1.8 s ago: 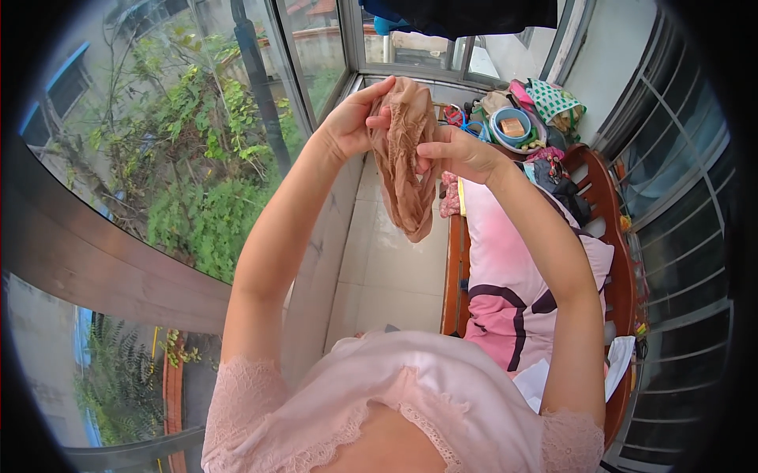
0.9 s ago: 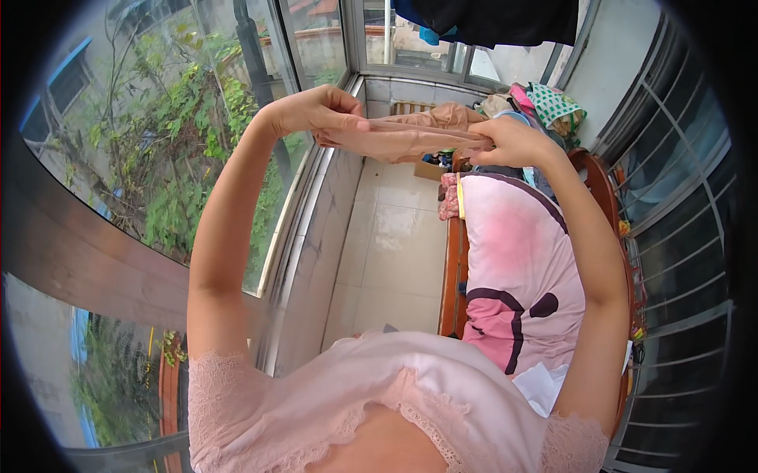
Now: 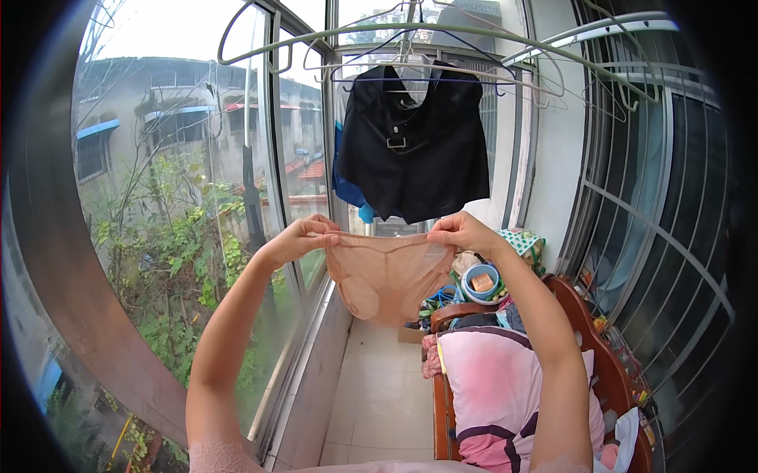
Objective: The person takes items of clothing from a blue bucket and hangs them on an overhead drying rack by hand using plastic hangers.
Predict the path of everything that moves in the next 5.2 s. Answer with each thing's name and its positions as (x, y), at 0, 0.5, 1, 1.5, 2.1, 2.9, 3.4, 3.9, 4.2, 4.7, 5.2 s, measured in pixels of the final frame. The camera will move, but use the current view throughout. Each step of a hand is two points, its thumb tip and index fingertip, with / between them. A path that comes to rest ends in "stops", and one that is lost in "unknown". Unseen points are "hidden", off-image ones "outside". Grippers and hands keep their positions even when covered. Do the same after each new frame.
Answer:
beige underwear: (388, 274) (346, 304) (320, 340) (316, 309) (320, 320) (341, 338) (334, 343) (339, 351) (348, 338) (369, 331) (360, 324)
purple hanger: (423, 65) (423, 71) (450, 79) (460, 69) (402, 282) (373, 307) (380, 300) (361, 285) (348, 295) (352, 322) (351, 308)
left hand: (344, 238)/(341, 243) (359, 246)/(360, 246) (307, 280)/(306, 275) (325, 257)/(322, 263) (313, 272)/(318, 267) (338, 291)/(339, 294) (350, 291)/(346, 292) (331, 282)/(332, 280) (312, 285)/(310, 284) (314, 302)/(312, 310) (311, 288)/(314, 297)
right hand: (436, 238)/(436, 244) (471, 105)/(490, 85) (468, 72)/(461, 79) (477, 68)/(466, 73) (492, 297)/(483, 302) (450, 298)/(446, 295) (361, 357)/(364, 342) (371, 386)/(372, 379) (404, 355)/(408, 358) (433, 314)/(443, 311) (424, 296)/(421, 293)

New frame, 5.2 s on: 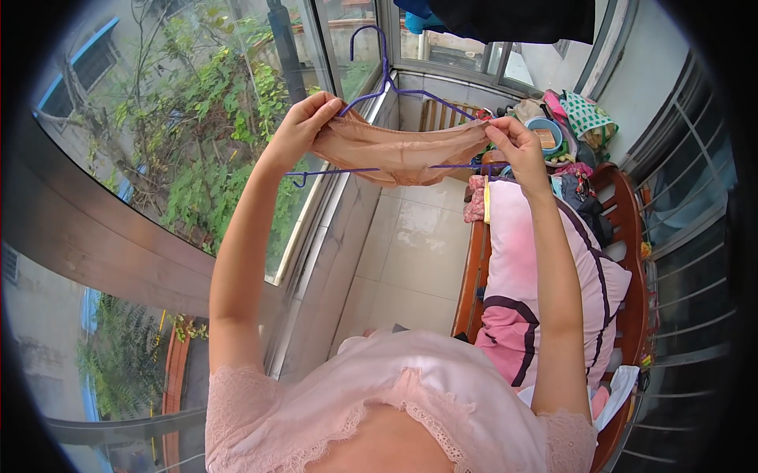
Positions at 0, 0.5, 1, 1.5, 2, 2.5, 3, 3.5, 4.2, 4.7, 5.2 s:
beige underwear: (403, 151) (395, 157) (398, 173) hidden hidden hidden hidden hidden hidden hidden hidden
purple hanger: (393, 130) (393, 132) (394, 135) (425, 44) hidden hidden hidden hidden hidden hidden hidden
left hand: (340, 102)/(344, 115) (338, 104)/(343, 115) (353, 116)/(349, 126) (322, 43)/(303, 43) outside unknown
right hand: (489, 131)/(486, 125) (496, 125)/(493, 118) (491, 124)/(485, 119) (548, 70)/(537, 71) unknown

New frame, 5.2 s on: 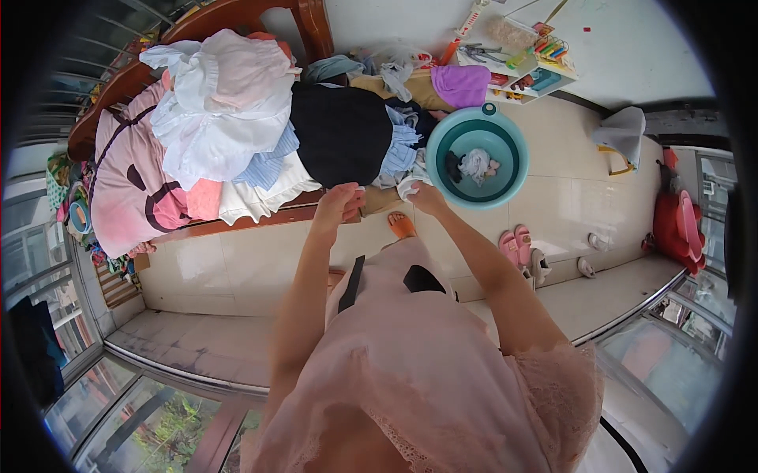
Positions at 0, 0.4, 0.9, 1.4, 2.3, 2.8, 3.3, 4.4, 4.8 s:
dark gray sock: (452, 164) (452, 164) (466, 170) (482, 176) (480, 175) (533, 169) (541, 165) (544, 158) (343, 147)
small pale pink fabric item: (491, 168) (491, 168) (491, 168) (491, 168) (484, 170) (532, 145) (547, 145) (553, 130) (395, 67)
left hand: (352, 190)/(357, 188) (412, 185)/(413, 191) (408, 197)/(407, 202) (475, 172)/(458, 177) (479, 173)/(475, 173) (528, 156)/(522, 161) (541, 157)/(523, 163) (544, 164)/(527, 162) (342, 132)/(335, 99)
right hand: (406, 196)/(413, 187) (459, 191)/(459, 180) (449, 172)/(448, 164) (477, 189)/(479, 183) (490, 171)/(487, 169) (539, 153)/(519, 137) (556, 142)/(540, 142) (559, 126)/(538, 125) (394, 43)/(391, 76)

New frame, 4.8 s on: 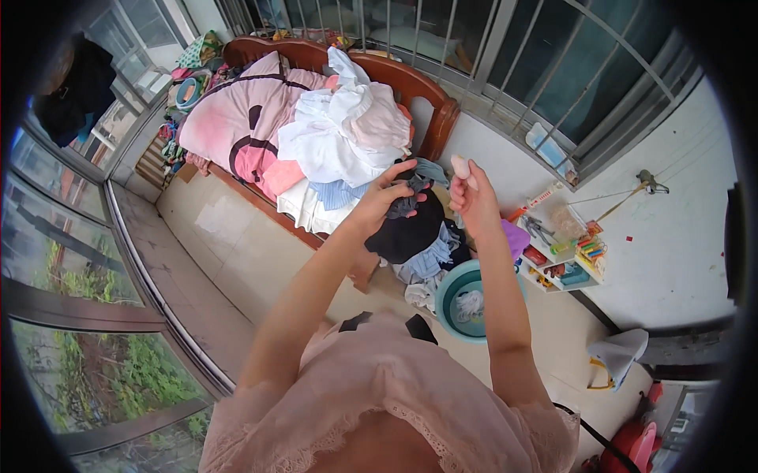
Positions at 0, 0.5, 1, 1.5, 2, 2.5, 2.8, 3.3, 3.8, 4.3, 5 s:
dark gray sock: (405, 199) (162, 167) (87, 171) (51, 122) hidden hidden hidden (63, 116) (76, 140) (87, 135) (78, 133)
small pale pink fabric item: (462, 169) (156, 149) (74, 150) hidden hidden hidden hidden hidden hidden hidden hidden
left hand: (411, 190)/(420, 172) (165, 147)/(169, 141) (76, 155)/(82, 150) (45, 106)/(51, 108) unknown
right hand: (472, 161)/(459, 180) (180, 120)/(197, 147) (94, 145)/(95, 137) unknown

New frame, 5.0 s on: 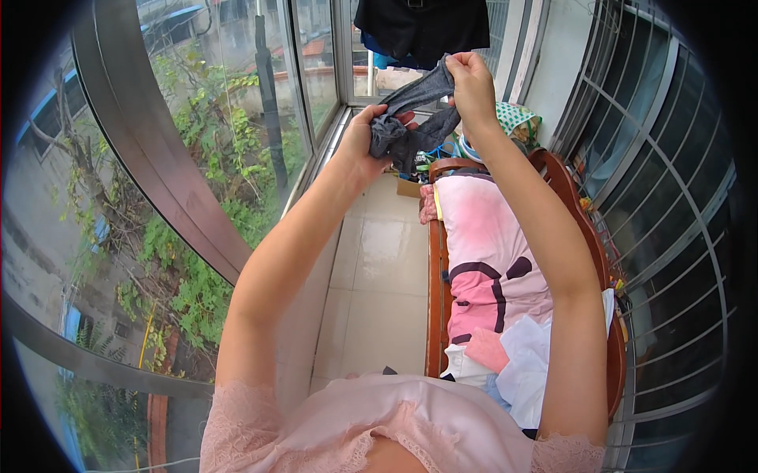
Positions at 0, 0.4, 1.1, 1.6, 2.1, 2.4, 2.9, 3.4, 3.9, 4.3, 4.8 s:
light green hanger: hidden hidden outside outside (418, 81) (410, 197) (410, 193) (419, 184) (402, 202) (393, 215) (385, 225)
dark gray sock: (429, 95) (461, 94) (393, 150) (412, 132) (401, 148) (388, 165) (395, 219) (392, 220) (390, 236) (378, 258) (375, 256)
dark gray sock: (388, 137) (391, 152) (359, 129) (384, 120) (355, 157) (333, 160) (362, 241) (367, 284) (360, 264) (354, 253) (352, 266)
small pale pink fabric item: hidden hidden outside outside (456, 146) (436, 250) (438, 249) (441, 247) (436, 258) (433, 271) (427, 277)
left hand: (385, 105)/(406, 110) (405, 112)/(418, 121) (365, 91)/(378, 103) (395, 81)/(406, 96) (369, 115)/(393, 126) (335, 120)/(366, 126) (364, 208)/(375, 212) (367, 243)/(384, 263) (369, 230)/(370, 227) (377, 242)/(367, 245) (358, 228)/(363, 238)

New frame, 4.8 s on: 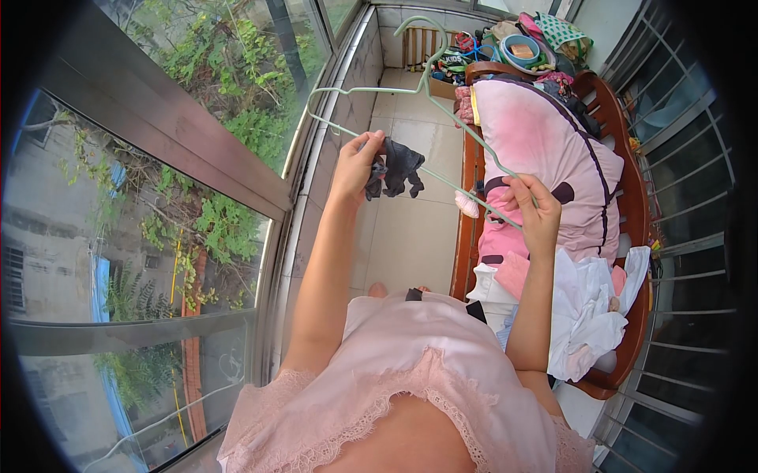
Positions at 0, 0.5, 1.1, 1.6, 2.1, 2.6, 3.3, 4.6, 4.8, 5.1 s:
light green hanger: (415, 130) (448, 117) (447, 114) (476, 115) (434, 135) (430, 138) stops
dark gray sock: (403, 166) (426, 148) (429, 140) (457, 139) (424, 158) (416, 170) (416, 177) (409, 187) (415, 178) (410, 182)
dark gray sock: (375, 177) (381, 166) (443, 194) (432, 179) (387, 153) (369, 140) (369, 158) stops
small pale pink fabric item: (467, 203) (479, 192) hidden hidden (469, 208) (472, 214) (476, 217) stops
left hand: (382, 133)/(388, 144) (366, 148)/(381, 140) (439, 165)/(434, 172) (404, 154)/(415, 172) (375, 130)/(378, 128) (355, 134)/(352, 136) (373, 149)/(377, 146) (362, 140)/(357, 142) (357, 140)/(354, 140) (350, 132)/(351, 137)
right hand: (517, 182)/(508, 180) (527, 180)/(517, 180) (472, 184)/(482, 171) (498, 177)/(504, 169) (509, 193)/(499, 197) (520, 201)/(508, 204) (529, 202)/(517, 203) (528, 207)/(515, 206) (533, 208)/(520, 206) (538, 208)/(524, 207)

